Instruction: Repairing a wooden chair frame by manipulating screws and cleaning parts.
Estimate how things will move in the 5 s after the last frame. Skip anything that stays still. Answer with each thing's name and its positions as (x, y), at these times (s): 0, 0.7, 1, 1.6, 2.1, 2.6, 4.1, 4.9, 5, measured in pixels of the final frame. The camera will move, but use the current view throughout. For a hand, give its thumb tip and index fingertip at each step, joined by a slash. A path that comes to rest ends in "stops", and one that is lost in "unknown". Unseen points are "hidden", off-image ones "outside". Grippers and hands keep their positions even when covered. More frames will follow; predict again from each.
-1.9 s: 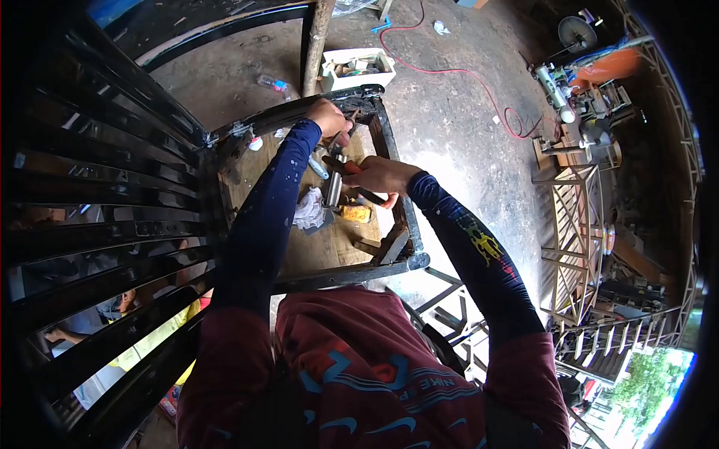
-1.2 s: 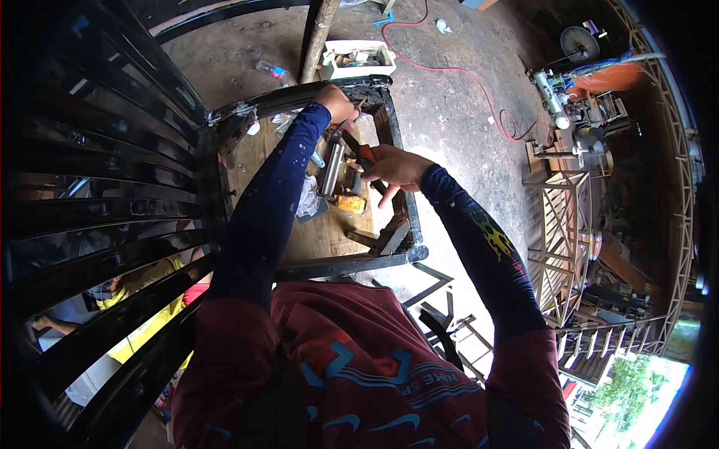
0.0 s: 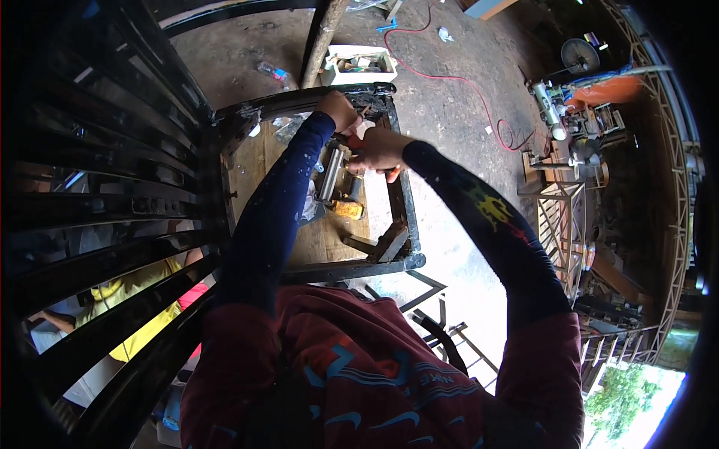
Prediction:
orange and black pliers: (353, 141) (336, 155) (333, 158) (384, 180) (405, 84) (398, 96) (390, 97) (392, 105) (389, 106)
metal hex key: hidden hidden hidden (346, 114) (327, 130) (343, 128) (324, 138) (331, 144) (328, 145)
left hand: (357, 122)/(348, 124) (345, 121)/(338, 120) (349, 120)/(342, 123) (354, 111)/(347, 122) (327, 123)/(333, 127) (335, 131)/(344, 133) (324, 155)/(305, 166) (321, 146)/(322, 168) (306, 152)/(323, 167)
right hand: (352, 167)/(364, 166) (317, 163)/(324, 162) (327, 179)/(329, 179) (383, 202)/(378, 185) (392, 88)/(388, 90) (380, 100)/(384, 86) (375, 101)/(376, 89) (376, 105)/(382, 91) (375, 107)/(381, 91)

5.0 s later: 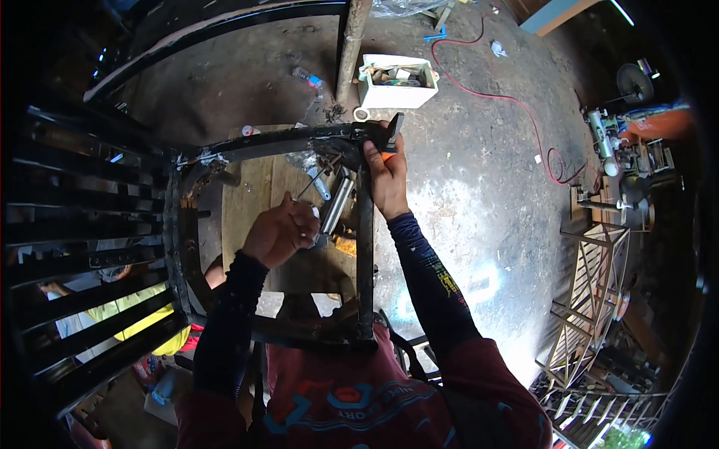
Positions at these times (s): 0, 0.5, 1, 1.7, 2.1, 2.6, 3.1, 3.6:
metal hex key: (310, 185) (319, 177) (315, 182) (311, 175) (309, 187) (309, 187) (325, 168) (328, 175)
crumpled grey-white rag: (312, 228) (312, 228) (312, 228) (312, 228) (306, 229) (288, 219) (317, 225) (297, 228)
left hand: (283, 192)/(298, 212) (294, 189)/(297, 208) (306, 199)/(300, 215) (300, 198)/(300, 213) (294, 242)/(299, 228) (273, 179)/(287, 181) (303, 198)/(324, 201) (318, 208)/(320, 207)

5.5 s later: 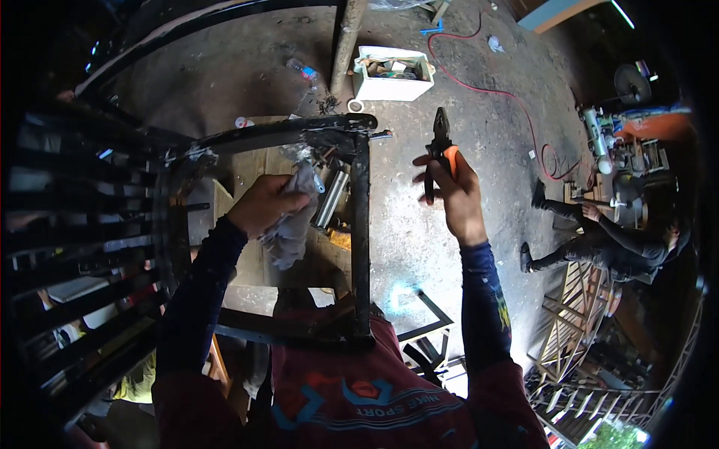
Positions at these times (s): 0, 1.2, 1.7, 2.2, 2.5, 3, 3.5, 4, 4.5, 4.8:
orange and black pliers: (440, 149) (388, 199) (379, 203) (380, 203) (380, 204) (378, 204) (336, 144) (314, 137) (270, 148) (267, 156)
crumpled grey-white rag: (293, 213) (275, 208) stops
left hand: (305, 196)/(309, 195) (324, 194)/(315, 171) (307, 180)/(315, 188) (310, 178)/(318, 183) (311, 180)/(312, 175) (316, 171)/(323, 165) (317, 163)/(325, 162) (329, 163)/(325, 169) (328, 150)/(331, 157) (331, 146)/(336, 150)
right hand: (434, 159)/(428, 149) (395, 218)/(387, 200) (384, 219)/(377, 208) (386, 218)/(380, 210) (384, 218)/(379, 213) (382, 216)/(377, 211) (350, 159)/(337, 139) (320, 146)/(303, 129) (255, 132)/(251, 138) (249, 142)/(251, 138)

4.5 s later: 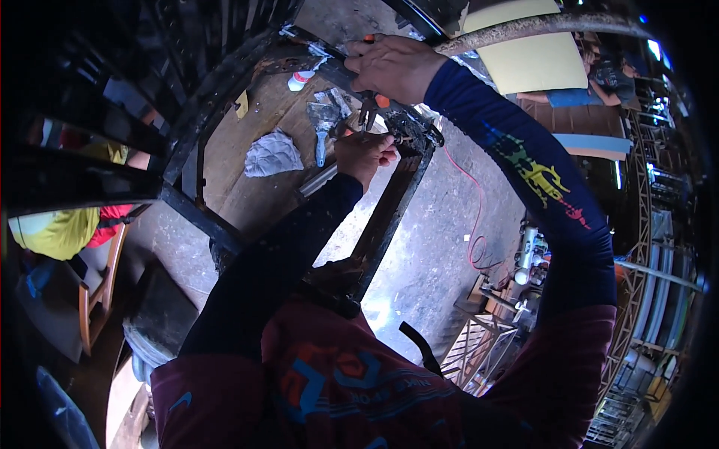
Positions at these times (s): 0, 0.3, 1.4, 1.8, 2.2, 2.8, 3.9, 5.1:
orange and black pliers: (372, 101) (351, 104) (583, 75) (362, 104) (371, 105) (365, 105) (369, 115) (317, 153)
left hand: (390, 135)/(387, 142) (392, 134)/(391, 139) (392, 131)/(388, 133) (403, 129)/(404, 130) (404, 130)/(406, 133) (406, 131)/(403, 138) (401, 132)/(399, 133) (383, 140)/(378, 136)
right hand: (376, 82)/(360, 82) (351, 83)/(351, 82) (554, 104)/(556, 47) (363, 79)/(350, 83) (362, 80)/(359, 90) (350, 85)/(349, 90) (382, 90)/(375, 87) (294, 148)/(295, 148)

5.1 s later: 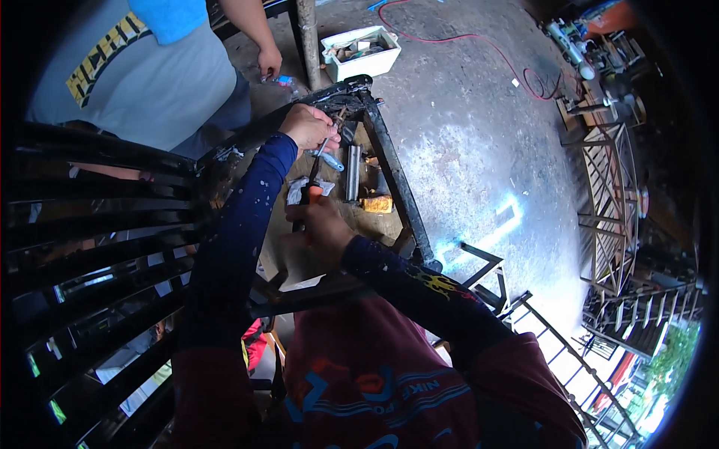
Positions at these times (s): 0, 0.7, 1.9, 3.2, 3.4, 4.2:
orange and black pliers: (312, 189) (301, 173) (299, 176) (288, 185) (278, 189) (293, 190)
left hand: (342, 125)/(338, 125) (336, 125)/(333, 123) (285, 170)/(279, 170) (293, 210)/(273, 187) (294, 207)/(272, 189) (292, 200)/(304, 209)
right hand: (295, 206)/(298, 201) (280, 186)/(279, 176) (284, 185)/(280, 176) (289, 152)/(283, 172) (282, 160)/(281, 174) (292, 171)/(292, 182)

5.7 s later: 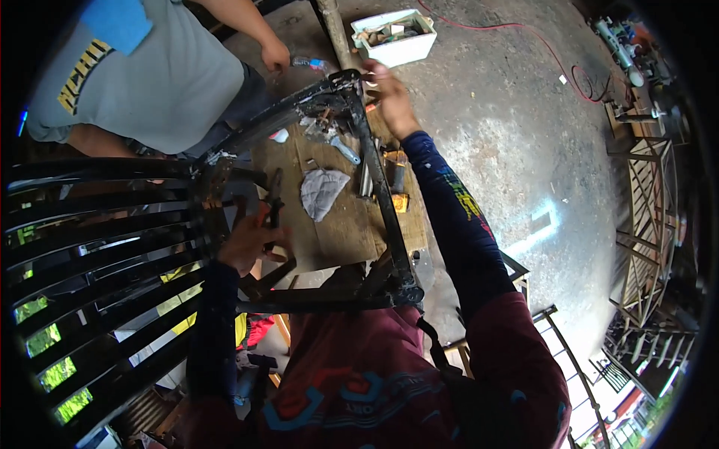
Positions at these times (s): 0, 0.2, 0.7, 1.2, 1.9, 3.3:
orange and black pliers: (271, 208) (258, 213) (219, 354) (291, 377) (285, 238) (306, 228)
metal hex key: (368, 81) hidden hidden hidden (299, 135) (309, 151)
left hand: (283, 234)/(285, 223) (273, 238)/(276, 215) (232, 351)/(240, 329) (319, 387)/(293, 345) (308, 247)/(298, 229) (325, 229)/(318, 222)
right hand: (381, 71)/(371, 70) (388, 158)/(389, 158) (325, 170)/(328, 171) (386, 152)/(381, 144) (298, 129)/(287, 145) (315, 145)/(305, 161)

